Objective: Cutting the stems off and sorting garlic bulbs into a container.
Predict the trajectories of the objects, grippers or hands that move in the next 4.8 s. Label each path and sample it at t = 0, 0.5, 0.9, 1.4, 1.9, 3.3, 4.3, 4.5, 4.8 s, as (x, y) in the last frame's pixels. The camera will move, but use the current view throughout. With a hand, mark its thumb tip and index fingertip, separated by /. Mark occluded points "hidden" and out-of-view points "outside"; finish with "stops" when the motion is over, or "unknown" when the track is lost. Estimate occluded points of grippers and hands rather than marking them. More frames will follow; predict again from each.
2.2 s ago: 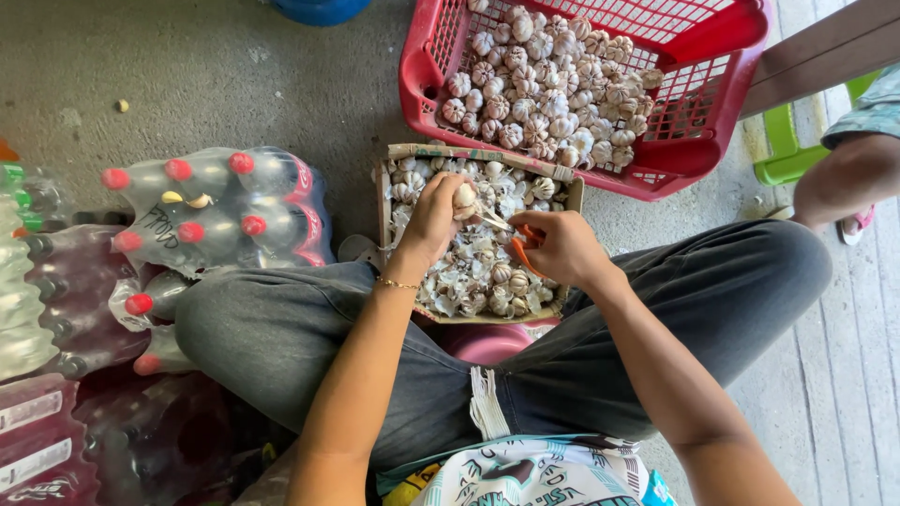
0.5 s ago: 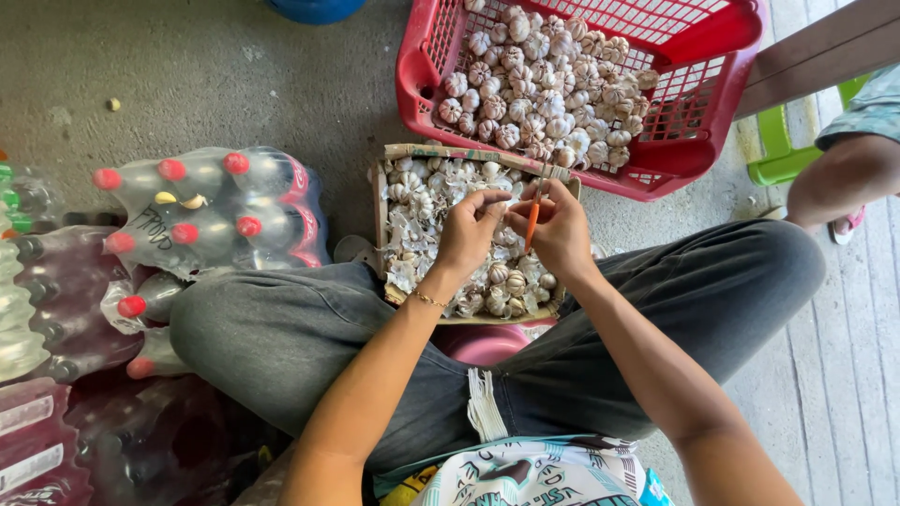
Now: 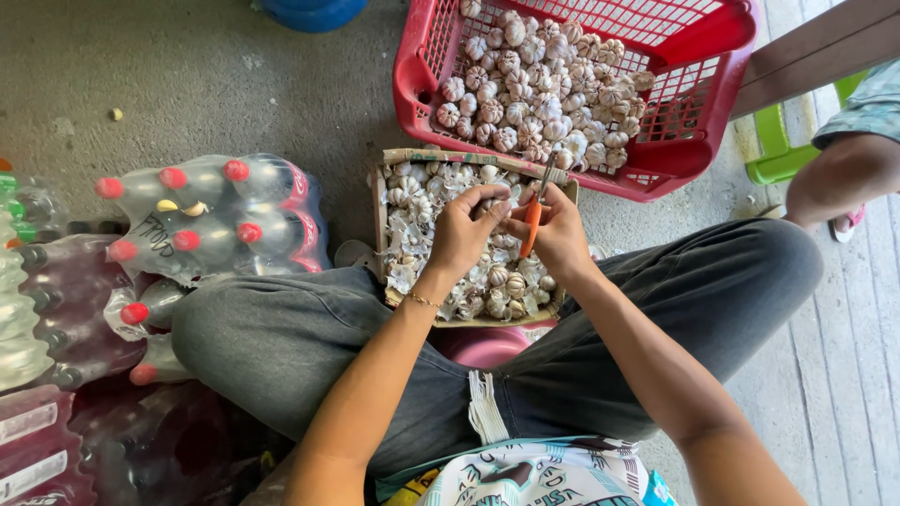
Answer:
orange-handled scissors: (536, 208) (537, 209) (541, 212) (553, 203) (537, 224) (525, 242) (521, 238) (522, 239) (527, 246)
garlic bulb: (495, 209) (499, 215) (501, 219) (495, 217) (472, 202) (478, 201) (473, 202) (472, 199) (475, 210)
left hand: (508, 206)/(507, 193) (509, 204)/(492, 216) (509, 206)/(499, 210) (491, 190)/(506, 212) (458, 174)/(480, 188) (487, 193)/(487, 197) (494, 193)/(488, 198) (490, 187)/(480, 202) (473, 182)/(481, 201)
right hand: (504, 217)/(521, 203) (507, 220)/(524, 204) (511, 230)/(529, 205) (520, 220)/(537, 198) (514, 226)/(531, 211) (518, 256)/(517, 237) (518, 242)/(518, 223) (519, 249)/(520, 229) (515, 262)/(513, 250)

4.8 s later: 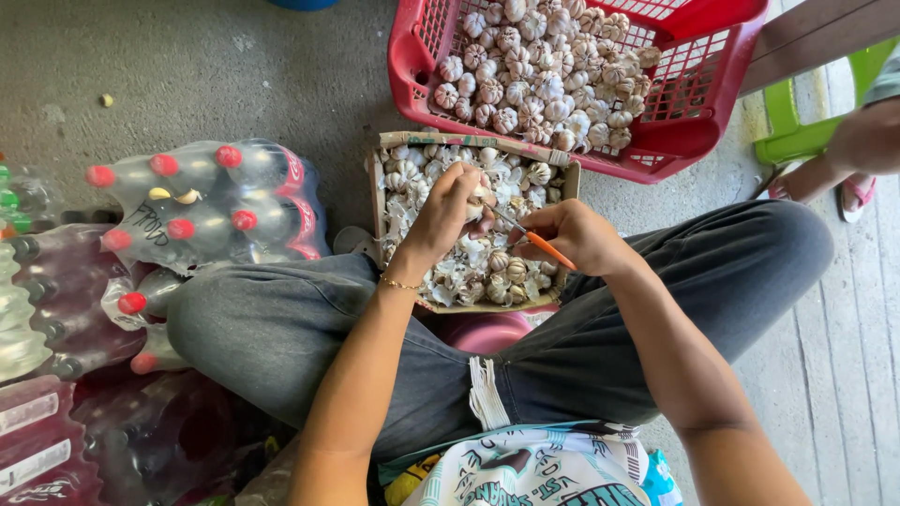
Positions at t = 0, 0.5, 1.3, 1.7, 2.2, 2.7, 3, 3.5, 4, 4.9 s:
orange-handled scissors: (530, 236) (527, 234) (519, 234) (528, 240) (519, 235) (511, 232) (514, 230) (536, 240) (536, 232) (526, 237)
left hand: (474, 171)/(482, 190) (471, 166)/(486, 191) (483, 181)/(471, 183) (474, 174)/(480, 196) (448, 161)/(472, 191) (456, 162)/(465, 196) (463, 168)/(466, 201) (481, 180)/(475, 210) (458, 158)/(484, 190) (488, 188)/(482, 184)
right hand: (518, 253)/(516, 241) (516, 241)/(514, 224) (516, 235)/(517, 219) (518, 259)/(516, 258) (508, 246)/(511, 216) (509, 233)/(507, 205) (511, 230)/(512, 206) (530, 250)/(527, 237) (523, 256)/(516, 254) (516, 248)/(515, 227)

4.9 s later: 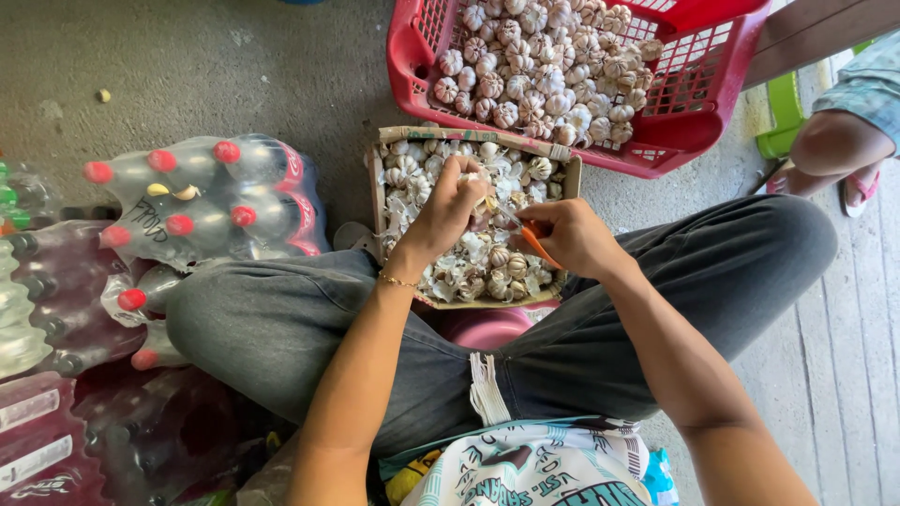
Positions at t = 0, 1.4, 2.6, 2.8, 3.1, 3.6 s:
orange-handled scissors: (526, 233) (505, 239) (528, 213) (526, 211) (538, 204) (541, 207)
garlic bulb: (474, 188) (465, 204) (501, 212) (498, 211) (493, 217) (471, 211)
left hand: (487, 184)/(481, 180) (461, 172)/(477, 180) (531, 214)/(504, 187) (529, 212)/(502, 190) (485, 182)/(504, 198) (478, 178)/(488, 185)
right hand: (515, 244)/(514, 223) (491, 251)/(491, 248) (511, 213)/(513, 201) (509, 215)/(514, 200) (519, 217)/(525, 193) (519, 211)/(532, 186)

